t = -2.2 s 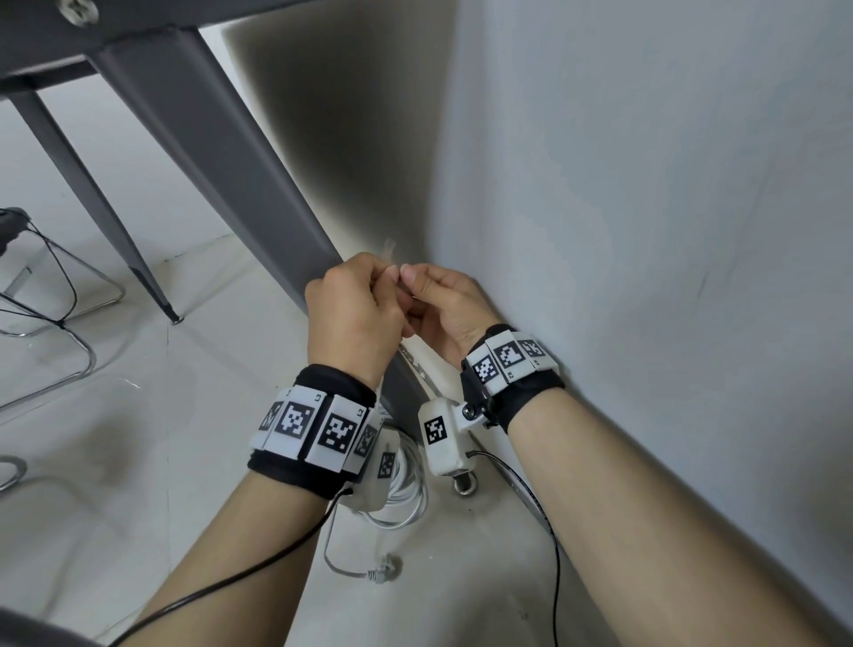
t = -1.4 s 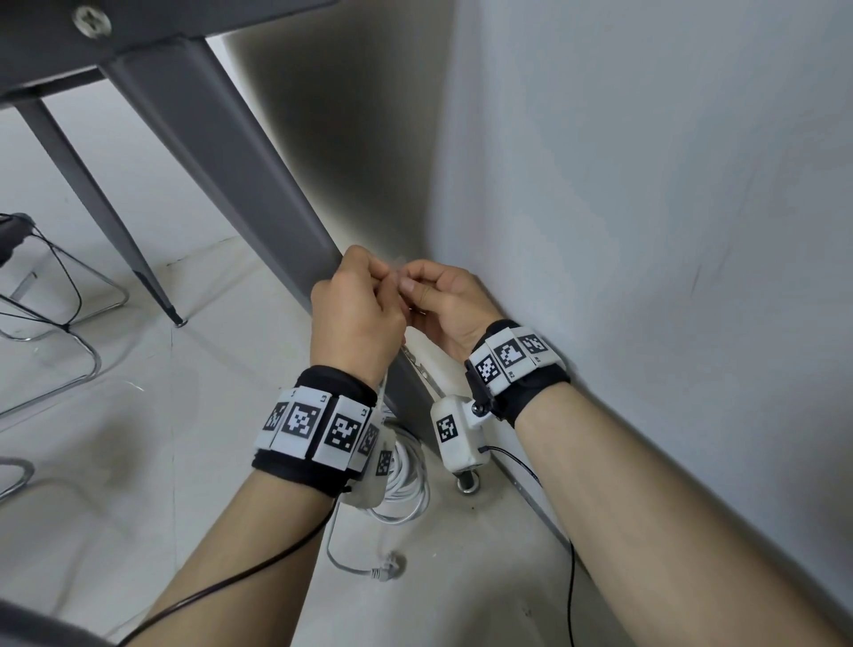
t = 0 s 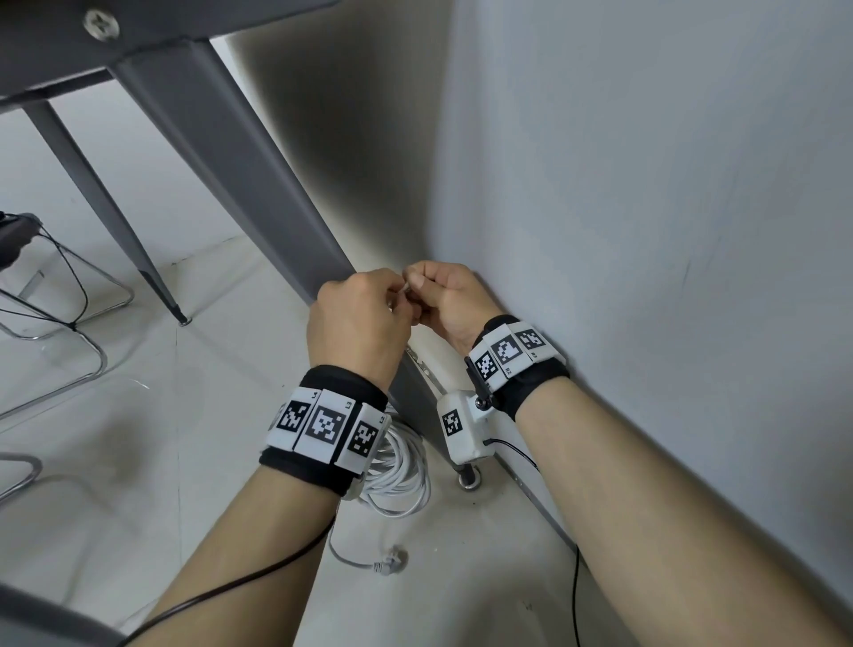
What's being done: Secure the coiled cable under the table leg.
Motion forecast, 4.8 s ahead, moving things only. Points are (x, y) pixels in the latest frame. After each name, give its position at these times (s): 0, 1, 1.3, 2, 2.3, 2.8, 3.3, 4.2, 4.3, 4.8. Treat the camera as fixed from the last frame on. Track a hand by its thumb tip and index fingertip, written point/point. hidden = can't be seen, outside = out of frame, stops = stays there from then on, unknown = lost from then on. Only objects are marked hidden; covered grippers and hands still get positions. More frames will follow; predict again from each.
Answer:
white cable tie: (404, 288) (402, 296) (391, 305) (393, 324) (396, 333) (394, 336) (397, 359) (392, 361) (384, 364) (381, 374)
coiled white power cable: (396, 470) (396, 470) (386, 458) (377, 445) (377, 442) (378, 442) (380, 441) (390, 439) stops
left hand: (399, 287)/(409, 286) (400, 293)/(406, 288) (377, 284)/(370, 307) (371, 348)/(364, 368) (371, 362)/(364, 379) (360, 352)/(355, 370) (346, 347)/(356, 372) (294, 322)/(314, 338) (296, 322)/(315, 335) (303, 307)/(313, 319)
right hand: (408, 282)/(405, 293) (402, 284)/(402, 293) (394, 284)/(394, 292) (407, 299)/(401, 303) (414, 307)/(399, 302) (409, 316)/(398, 314) (391, 303)/(385, 303) (412, 297)/(421, 300) (412, 301)/(419, 305) (407, 312)/(414, 329)

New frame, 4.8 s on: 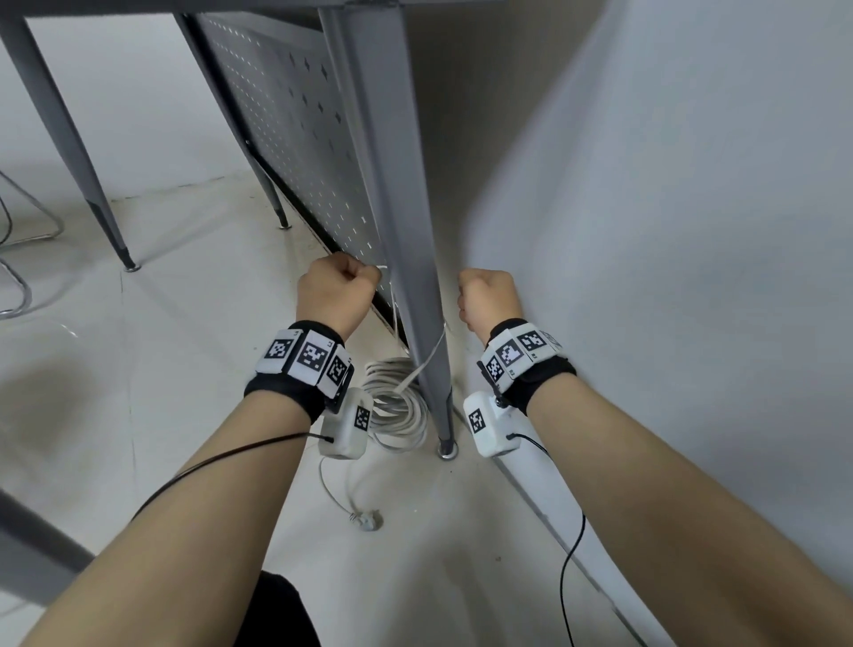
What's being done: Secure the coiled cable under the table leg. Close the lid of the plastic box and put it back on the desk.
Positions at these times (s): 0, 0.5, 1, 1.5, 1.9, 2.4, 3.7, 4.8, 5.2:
left hand: (369, 266)/(372, 279) (376, 252)/(377, 281) (416, 130)/(409, 188) unknown
right hand: (460, 285)/(469, 300) (472, 267)/(487, 282) (550, 140)/(578, 145) unknown

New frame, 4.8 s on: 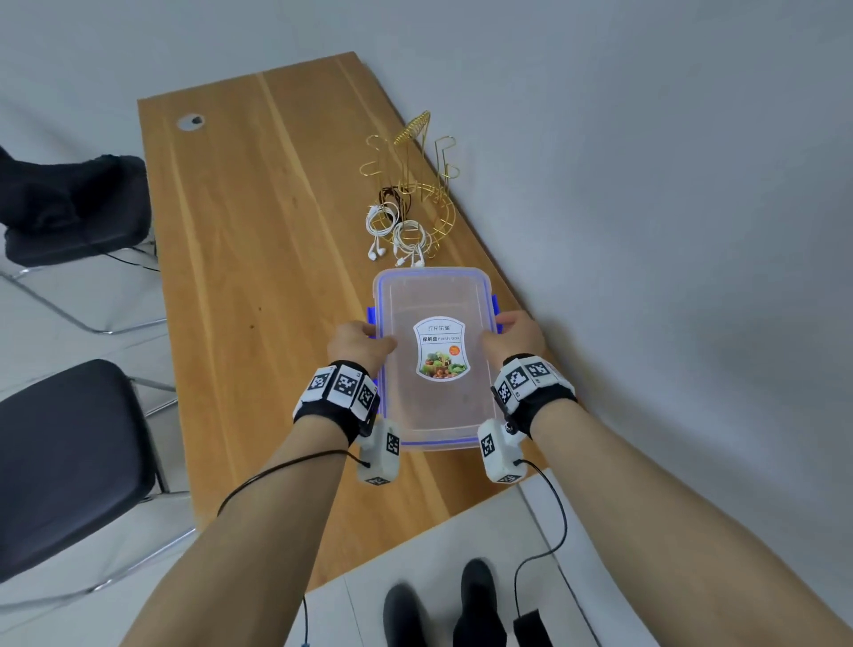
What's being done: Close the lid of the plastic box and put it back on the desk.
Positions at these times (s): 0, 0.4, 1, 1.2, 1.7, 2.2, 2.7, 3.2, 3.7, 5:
left hand: (395, 334)/(382, 333) (395, 339)/(369, 335) (399, 336)/(376, 349) (399, 335)/(376, 343) (401, 338)/(381, 349) (398, 327)/(376, 341) (399, 329)/(382, 339) (397, 332)/(380, 346) stops
right hand: (488, 334)/(496, 319) (481, 335)/(496, 327) (478, 324)/(500, 343) (477, 326)/(485, 341) (480, 330)/(487, 343) (480, 326)/(483, 341) (492, 330)/(501, 330) (489, 330)/(503, 328) (490, 334)/(480, 334) (469, 312)/(478, 332)

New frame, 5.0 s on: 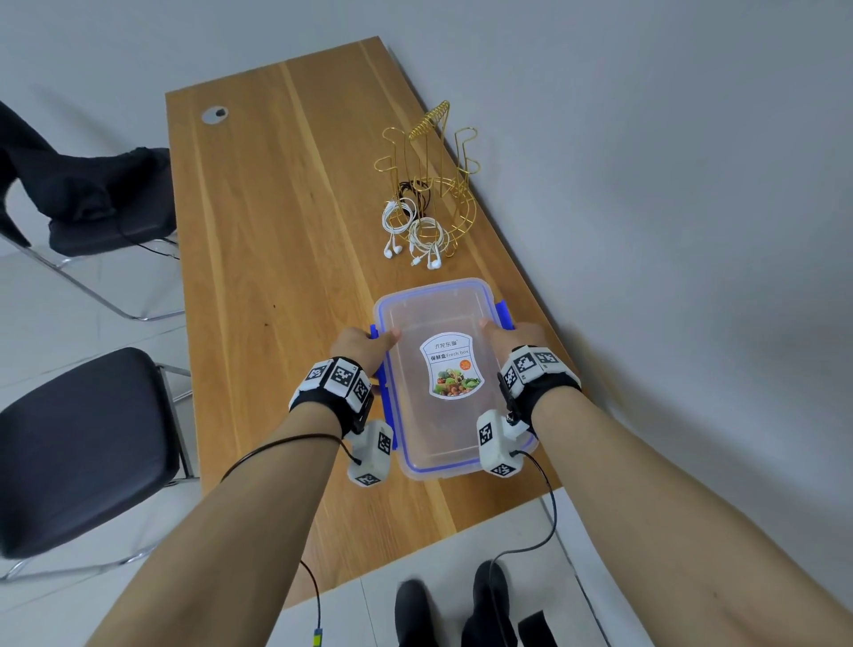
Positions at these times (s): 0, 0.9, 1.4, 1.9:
clear blue-rimmed lid with label: (449, 374) (450, 378) (486, 373) (521, 344)
clear plastic box with blue latches: (449, 380) (450, 385) (486, 379) (521, 351)
left hand: (399, 330)/(385, 352) (401, 346)/(383, 361) (427, 354)/(407, 342) (465, 328)/(447, 321)
right hand: (484, 319)/(494, 341) (483, 326)/(497, 343) (540, 352)/(530, 349) (568, 324)/(559, 294)

